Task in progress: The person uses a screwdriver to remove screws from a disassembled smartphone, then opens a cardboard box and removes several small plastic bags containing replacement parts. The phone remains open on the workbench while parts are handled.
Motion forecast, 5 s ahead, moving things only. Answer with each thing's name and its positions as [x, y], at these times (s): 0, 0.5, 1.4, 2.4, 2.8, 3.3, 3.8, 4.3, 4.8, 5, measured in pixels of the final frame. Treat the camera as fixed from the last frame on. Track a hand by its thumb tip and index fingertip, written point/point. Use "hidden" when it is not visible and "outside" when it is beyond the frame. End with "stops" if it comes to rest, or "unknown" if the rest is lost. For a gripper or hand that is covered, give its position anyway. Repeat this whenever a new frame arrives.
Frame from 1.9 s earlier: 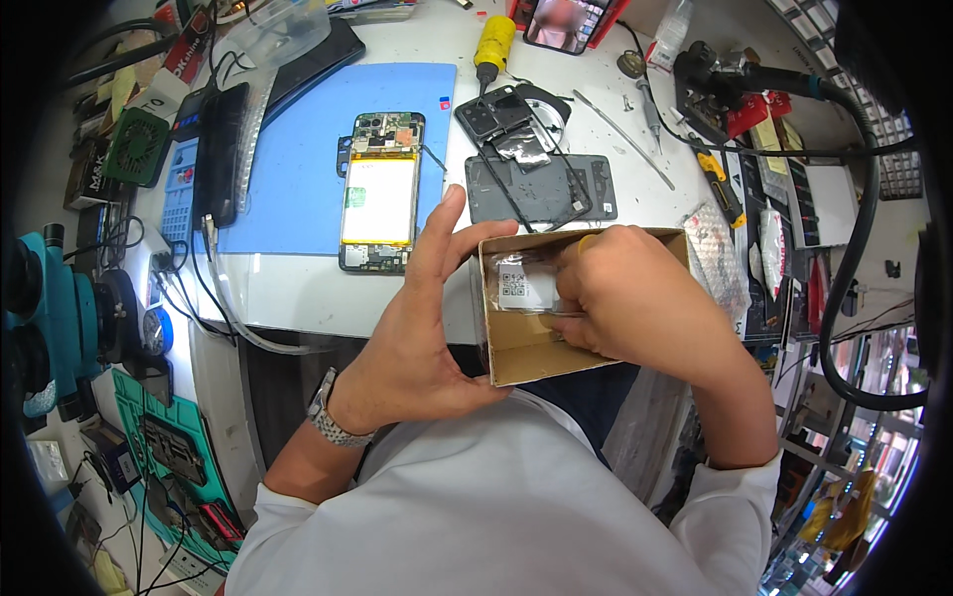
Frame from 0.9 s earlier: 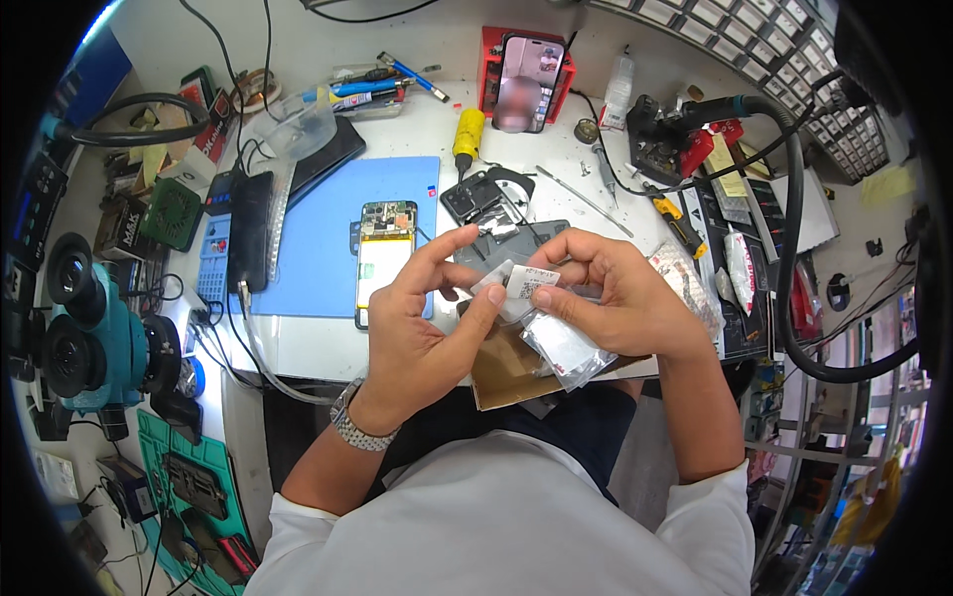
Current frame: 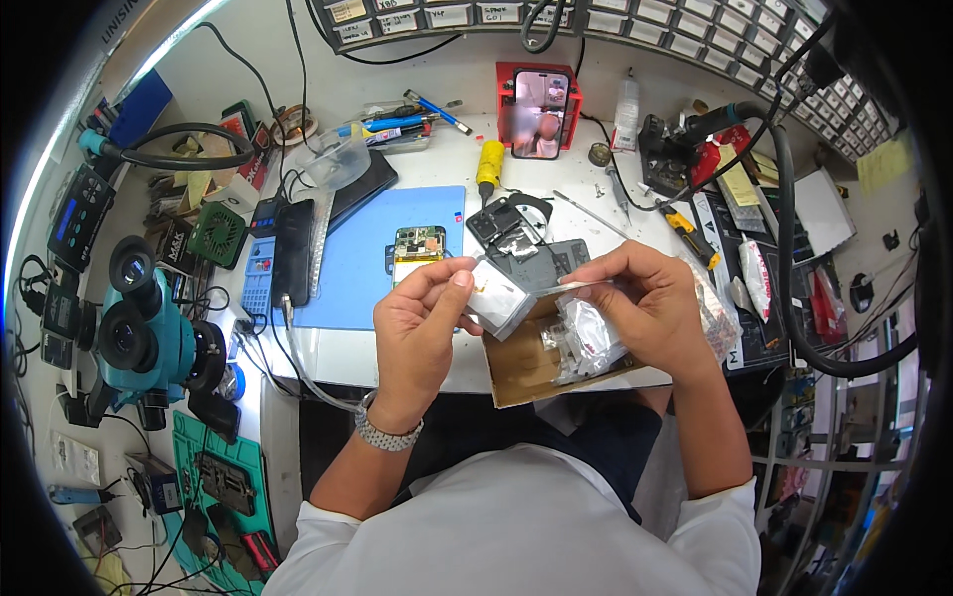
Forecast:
bunch of small clear parts bags: [514, 298] [531, 313] [546, 234] [521, 265] [527, 270] [535, 260] [498, 295] [410, 293] [410, 300] [425, 305]
clear bag with small flex cable: hidden hidden hidden hidden hidden hidden hidden hidden [593, 334] [576, 325]
left hand: [465, 276]/[472, 262] [520, 327]/[512, 270] [541, 249]/[548, 281] [475, 274]/[505, 274] [490, 276]/[508, 274] [501, 286]/[514, 281] [513, 299]/[488, 240] [382, 281]/[406, 245] [406, 279]/[428, 243] [460, 291]/[454, 256]
right hand: [585, 292]/[582, 284] [582, 326]/[575, 312] [567, 197]/[562, 176] [560, 251]/[562, 239] [565, 250]/[559, 233] [576, 245]/[576, 216] [525, 288]/[524, 260] [586, 344]/[604, 330] [608, 313]/[602, 310] [591, 293]/[589, 282]

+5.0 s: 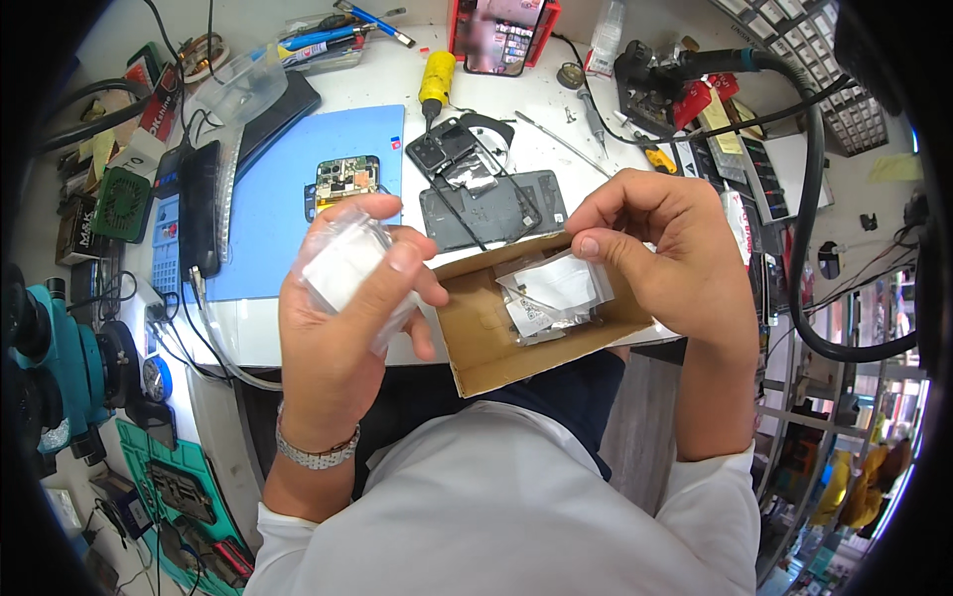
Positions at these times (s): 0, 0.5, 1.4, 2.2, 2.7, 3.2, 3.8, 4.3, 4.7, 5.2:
bunch of small clear parts bags: [354, 273] [379, 278] [374, 263] [414, 274] [408, 266] [410, 283] [370, 242] [380, 233] [424, 274] [397, 263]
clear bag with small flex cable: [558, 286] [445, 262] hidden hidden hidden hidden hidden hidden hidden hidden
clear bag with black part and QR label: [533, 317] [533, 317] [550, 317] [549, 202] [530, 188] [498, 262] hidden hidden hidden hidden
clear bag with pink buttons: hidden hidden [494, 267] [517, 288] [517, 318] [530, 305] [423, 221] [417, 215] hidden hidden
clear bag with thin flex strip: hidden hidden hidden hidden hidden hidden hidden [564, 246] [481, 240] [414, 233]
left hand: [403, 252]/[391, 198] [455, 278]/[426, 212] [428, 254]/[434, 215] [499, 302]/[472, 228] [483, 283]/[456, 217] [508, 286]/[457, 199] [343, 206]/[410, 165] [438, 240]/[415, 182] [499, 269]/[471, 245] [470, 251]/[437, 191]
right hand: [578, 246]/[576, 232] [533, 262]/[535, 240] [598, 307]/[591, 315] [546, 224]/[568, 213] [530, 205]/[539, 198] [509, 273]/[512, 289] [568, 287]/[548, 266] [585, 244]/[582, 240] [526, 258]/[525, 248] [553, 265]/[561, 262]

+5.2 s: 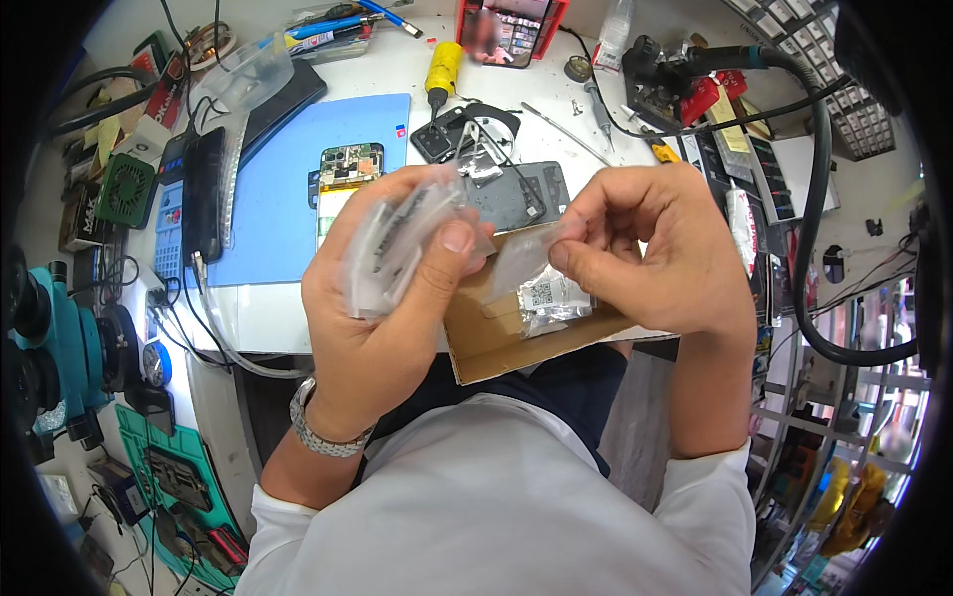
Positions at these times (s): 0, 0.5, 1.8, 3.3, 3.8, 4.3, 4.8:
bunch of small clear parts bags: [399, 246] [371, 244] [401, 263] [430, 256] [469, 272] [456, 256] [456, 250]
clear bag with thin flex strip: [417, 216] [383, 214] [402, 245] hidden hidden hidden hidden
clear bag with blue buttons: hidden hidden hidden hidden [530, 245] [507, 217] [504, 214]
left hand: [473, 235]/[441, 175] [413, 216]/[415, 158] [450, 242]/[440, 170] [475, 244]/[466, 197] [511, 273]/[502, 220] [493, 260]/[485, 208] [494, 260]/[482, 208]
right hand: [557, 253]/[566, 250] [553, 288]/[536, 264] [560, 307]/[546, 289] [559, 298]/[555, 290] [562, 249]/[557, 228] [589, 283]/[576, 279] [599, 250]/[581, 235]

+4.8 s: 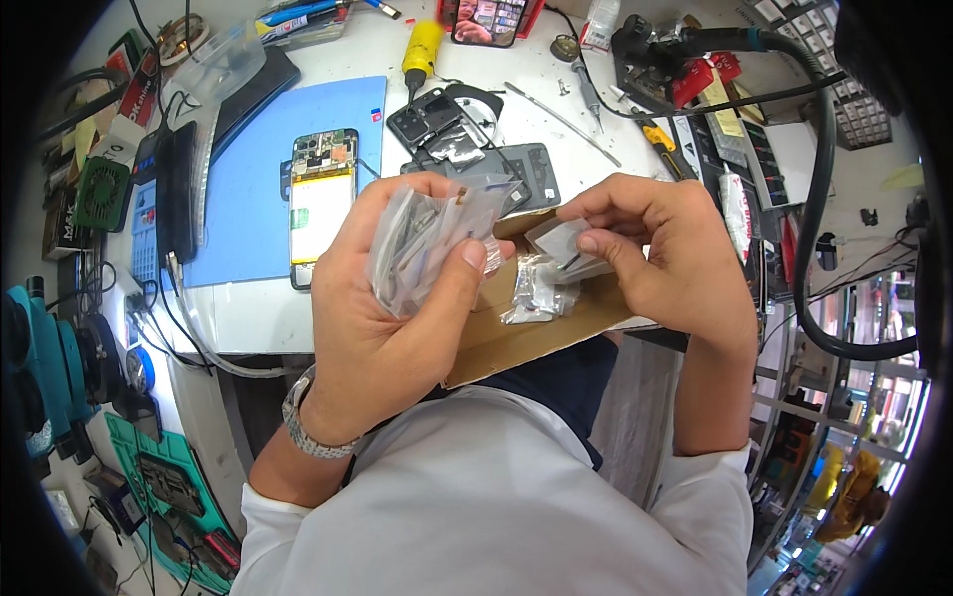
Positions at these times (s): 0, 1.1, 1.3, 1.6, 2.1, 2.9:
bunch of small clear parts bags: [432, 241] [462, 254] [451, 248] [445, 255] [458, 270] [444, 263]
clear bag with small dark strip: [569, 249] [512, 250] [502, 248] [494, 258] hidden hidden
clear bag with barcode label: hidden hidden hidden [539, 268] [527, 266] [519, 243]
left hand: [473, 251]/[460, 195] [492, 259]/[475, 215] [476, 246]/[464, 203] [472, 255]/[462, 198] [500, 265]/[473, 217] [488, 255]/[453, 207]
right hand: [588, 238]/[569, 221] [565, 250]/[558, 235] [569, 288]/[558, 263] [575, 265]/[558, 251] [556, 246]/[549, 235] [570, 288]/[552, 280]

